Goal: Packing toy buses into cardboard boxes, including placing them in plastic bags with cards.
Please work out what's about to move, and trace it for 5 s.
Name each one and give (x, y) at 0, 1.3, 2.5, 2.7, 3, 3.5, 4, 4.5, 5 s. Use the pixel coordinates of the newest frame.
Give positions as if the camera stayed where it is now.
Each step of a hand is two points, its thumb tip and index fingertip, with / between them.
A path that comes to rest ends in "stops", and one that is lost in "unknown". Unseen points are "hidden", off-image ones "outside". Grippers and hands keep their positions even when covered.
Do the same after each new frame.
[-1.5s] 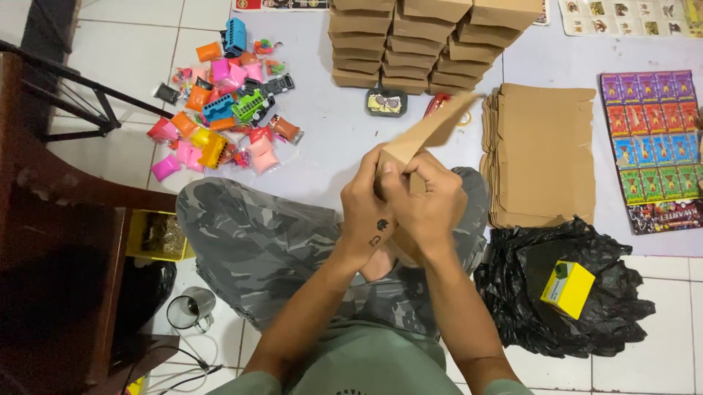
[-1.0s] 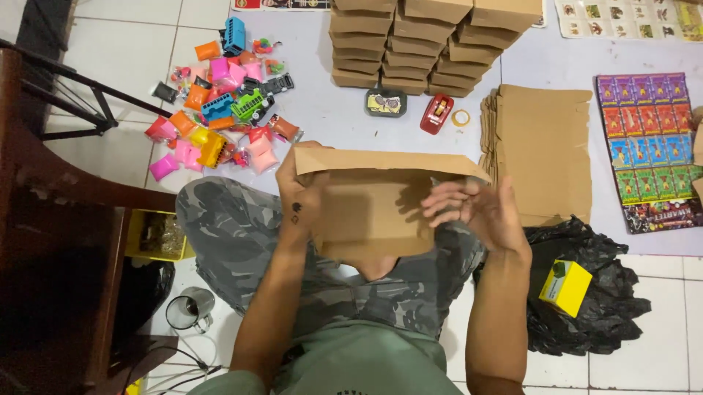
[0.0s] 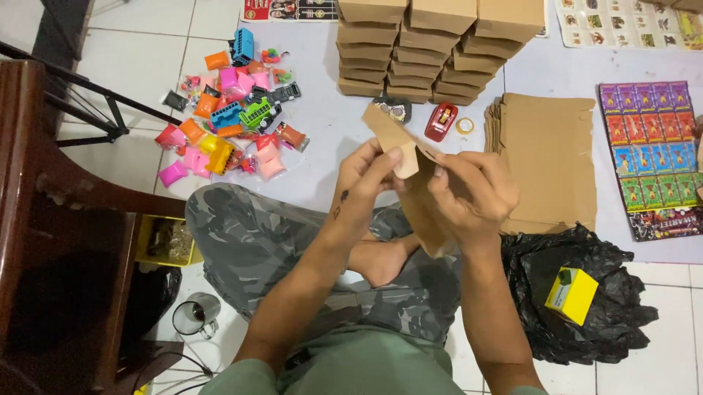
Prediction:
brown cardboard clamshell box: (415, 181) (339, 159) (359, 178) (364, 175) (409, 210) (441, 233) (426, 239) (412, 257) (412, 244)
left hand: (397, 151)/(405, 151) (405, 166)/(413, 149) (419, 173)/(417, 178) (433, 183)/(438, 183) (464, 210)/(478, 208) (515, 231)/(521, 235) (499, 249)/(489, 228) (373, 203)/(377, 177) (387, 203)/(393, 189)
right hand: (440, 160)/(438, 154) (429, 161)/(426, 167) (431, 172)/(434, 171) (450, 182)/(452, 180) (481, 215)/(481, 211) (527, 237)/(528, 232) (499, 225)/(501, 226) (476, 230)/(483, 225) (465, 205)/(466, 208)

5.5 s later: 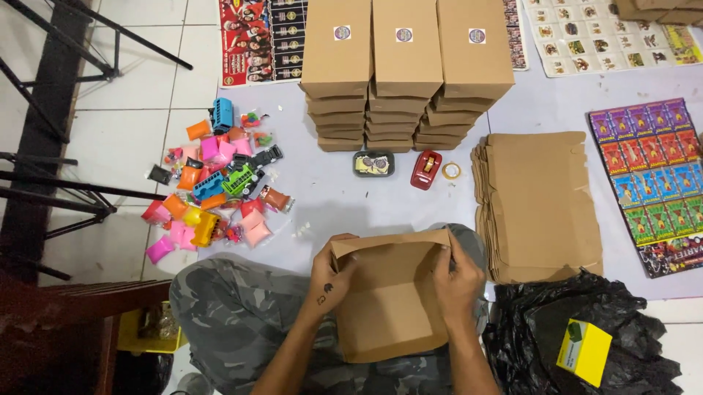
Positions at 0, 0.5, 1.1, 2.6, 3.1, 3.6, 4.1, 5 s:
brown cardboard clamshell box: (390, 296) (382, 278) (386, 269) (345, 166) stops
small yellow carton: (584, 351) (584, 351) (584, 351) (566, 335) (623, 370) (635, 382) (555, 318) (554, 329)
black plastic bag: hidden hidden hidden hidden (548, 312) (561, 317) (615, 220) (539, 316)
left hand: (352, 262)/(357, 242) (346, 251)/(353, 240) (345, 263)/(348, 254) (429, 220)/(423, 196) (545, 336)/(546, 309) (557, 327)/(557, 325) (552, 241)/(575, 247) outside/(464, 363)
right hand: (447, 250)/(450, 228) (453, 239)/(452, 223) (459, 240)/(461, 230) (549, 333)/(583, 335) (611, 358)/(634, 365) (619, 370)/(638, 371) (537, 320)/(566, 322) (568, 333)/(585, 334)

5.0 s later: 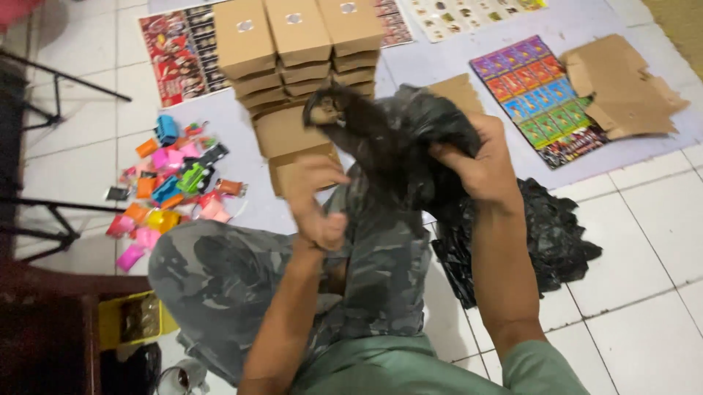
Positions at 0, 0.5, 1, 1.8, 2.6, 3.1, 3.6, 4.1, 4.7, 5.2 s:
black plastic bag: (406, 143) (321, 195) (268, 193) (295, 175) (289, 191) (272, 165) (268, 136) (300, 173) (312, 183) (314, 175)
reddish-brown clay packet: (230, 188) (230, 188) (230, 188) (230, 188) (188, 171) (149, 155) (284, 170) (325, 173) hidden hidden
left hand: (348, 225)/(353, 179) (277, 174)/(272, 165) (253, 187)/(249, 170) (203, 176)/(194, 152) (211, 167)/(198, 159) (142, 154)/(147, 150) (277, 179)/(283, 167) (315, 176)/(327, 182) (334, 195)/(338, 192) (312, 183)/(317, 184)
right hand: (430, 151)/(436, 141) (362, 138)/(380, 105) (302, 173)/(298, 162) (334, 169)/(330, 162) (327, 175)/(323, 172) (315, 135)/(300, 120) (341, 136)/(305, 107) (324, 150)/(292, 129) (313, 178)/(271, 182) (363, 131)/(327, 141)

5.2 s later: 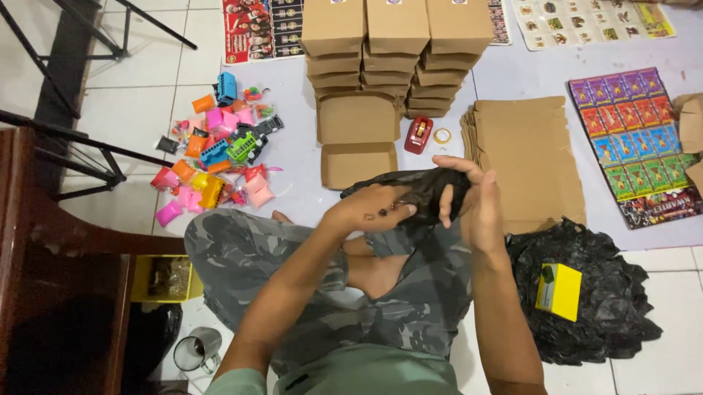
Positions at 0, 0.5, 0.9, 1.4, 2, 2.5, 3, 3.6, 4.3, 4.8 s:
black plastic bag: (415, 197) (417, 195) (428, 164) (409, 169) (422, 166) (393, 225) (400, 217) (390, 202) (396, 205) (394, 186)
reddish-brown clay packet: hidden (424, 204) (427, 181) (415, 180) hidden hidden hidden hidden hidden hidden
left hand: (411, 206)/(406, 200) (408, 235)/(430, 211) (354, 215)/(361, 219) (394, 184)/(413, 177) (365, 160)/(375, 157) (393, 183)/(387, 152) (373, 188)/(382, 171) (371, 171)/(380, 158) (374, 172)/(386, 155) (331, 151)/(336, 135)
right hand: (500, 171)/(441, 165) (513, 168)/(443, 163) (559, 158)/(473, 141) (566, 163)/(478, 136) (520, 168)/(543, 153) (380, 188)/(380, 150) (422, 166)/(425, 173) (410, 186)/(409, 168) (416, 174)/(404, 161) (419, 180)/(421, 151)

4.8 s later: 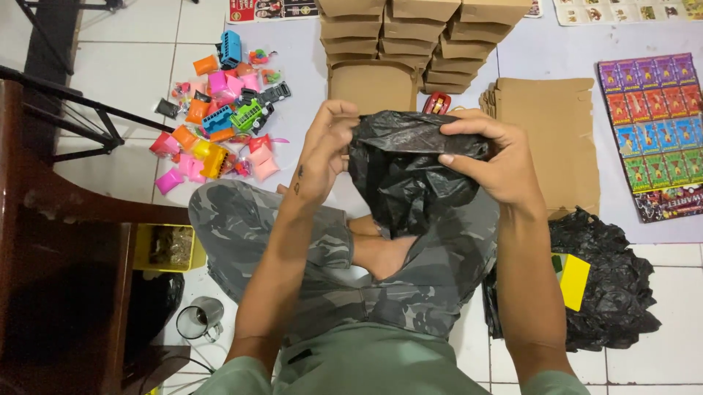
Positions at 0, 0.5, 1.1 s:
left hand: (350, 125)/(355, 108) (388, 147)/(385, 125) (350, 150)/(371, 114)
right hand: (440, 162)/(445, 131) (438, 154)/(440, 98) (449, 149)/(441, 136)

